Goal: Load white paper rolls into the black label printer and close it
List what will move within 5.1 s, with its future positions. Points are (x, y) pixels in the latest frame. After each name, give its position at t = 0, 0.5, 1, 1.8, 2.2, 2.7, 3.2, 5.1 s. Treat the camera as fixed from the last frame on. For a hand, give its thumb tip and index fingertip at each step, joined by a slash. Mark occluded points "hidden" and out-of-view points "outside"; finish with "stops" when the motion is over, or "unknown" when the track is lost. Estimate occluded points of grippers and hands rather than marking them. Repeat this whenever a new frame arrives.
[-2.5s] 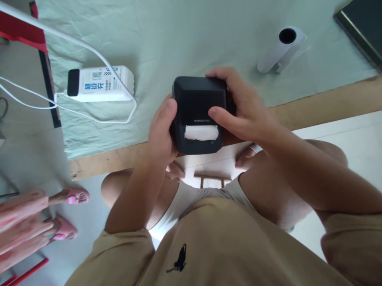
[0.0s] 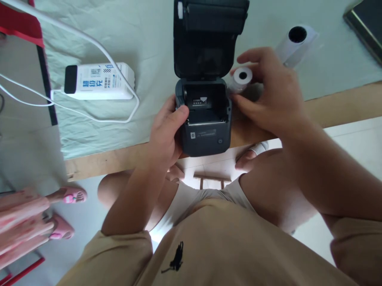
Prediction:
white paper roll with wide core: (294, 45) (286, 50) (261, 70) (205, 114) (207, 119) (209, 136) (211, 134) hidden
left hand: (186, 101)/(194, 103) (188, 100)/(196, 100) (188, 99)/(196, 99) (208, 124)/(195, 97) (211, 128)/(192, 96) (206, 114)/(193, 96) (182, 98)/(195, 89) (178, 98)/(189, 103)
right hand: (235, 97)/(238, 61) (265, 74)/(274, 31) unknown

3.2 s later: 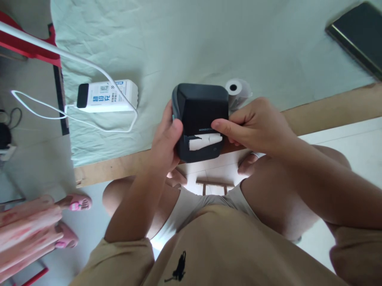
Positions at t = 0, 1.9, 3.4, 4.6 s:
white paper roll with narrow core: (235, 91) (235, 91) (237, 79) (201, 127)
left hand: (178, 110)/(191, 102) (175, 109)/(186, 114) (176, 108)/(188, 113) (200, 141)/(182, 97)

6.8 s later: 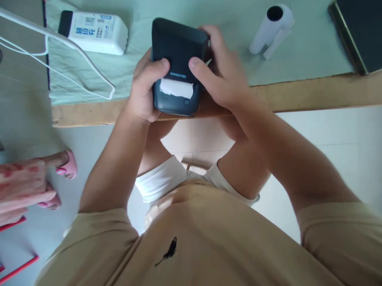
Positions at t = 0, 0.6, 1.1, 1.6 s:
left hand: (160, 57)/(172, 29) (161, 47)/(174, 46) (166, 63)/(173, 54) (163, 47)/(179, 52)
right hand: (189, 61)/(192, 36) (186, 66)/(190, 43) (183, 65)/(192, 50) (185, 62)/(192, 35)

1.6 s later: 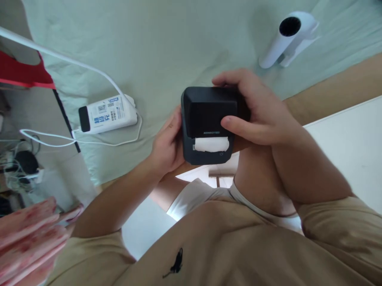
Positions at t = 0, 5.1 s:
white paper roll with narrow core: (211, 145) (334, 34)
white paper roll with wide core: (284, 39) (213, 144)
left hand: (180, 106)/(198, 106) (206, 147)/(196, 107)

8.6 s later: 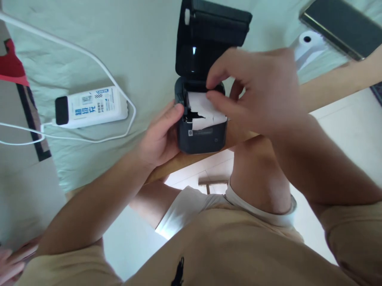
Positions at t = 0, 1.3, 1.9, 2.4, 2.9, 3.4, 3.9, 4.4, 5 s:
black label printer: (202, 110) (200, 111) (199, 112) (197, 113) (200, 112) (197, 116) (197, 119) (199, 110) (199, 108)
white paper roll with narrow core: (306, 48) (306, 48) (258, 76) (207, 106) (202, 121) (204, 136) (198, 140) (204, 130) (205, 118)
white paper roll with wide core: (205, 109) (243, 74) stops
left hand: (177, 102)/(194, 91) (184, 101)/(195, 105) (185, 102)/(196, 104) (186, 103)/(194, 103) (204, 133)/(190, 95) (200, 126)/(191, 93) (198, 128)/(193, 100) (171, 95)/(191, 86) (175, 99)/(191, 101)

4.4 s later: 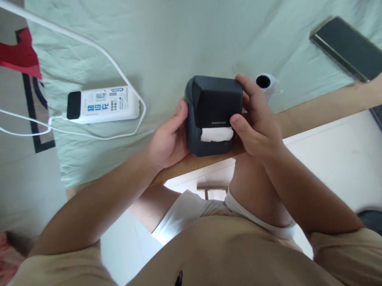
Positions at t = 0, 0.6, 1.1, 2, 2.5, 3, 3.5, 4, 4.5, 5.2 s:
white paper roll with narrow core: (217, 135) (219, 124) (218, 117) (294, 73) (300, 67) stops
white paper roll with wide core: (263, 84) (263, 84) (263, 84) (263, 84) (255, 88) (255, 89) (264, 83) (220, 110) (212, 119) (215, 141)
left hand: (187, 98)/(208, 92) (190, 103)/(207, 106) (197, 102)/(212, 110) (201, 102)/(213, 108) (201, 103)/(211, 111) (202, 105)/(212, 110) (201, 103)/(213, 110) (212, 117)/(210, 108) (219, 134)/(202, 104) (210, 128)/(205, 103)
right hand: (229, 122)/(233, 77) (247, 108)/(263, 88) (223, 116)/(213, 102) (276, 86)/(294, 58) (241, 103)/(250, 73) (245, 105)/(248, 78) (251, 97)/(265, 58) (231, 109)/(223, 115) (243, 109)/(258, 57) (220, 121)/(217, 84)

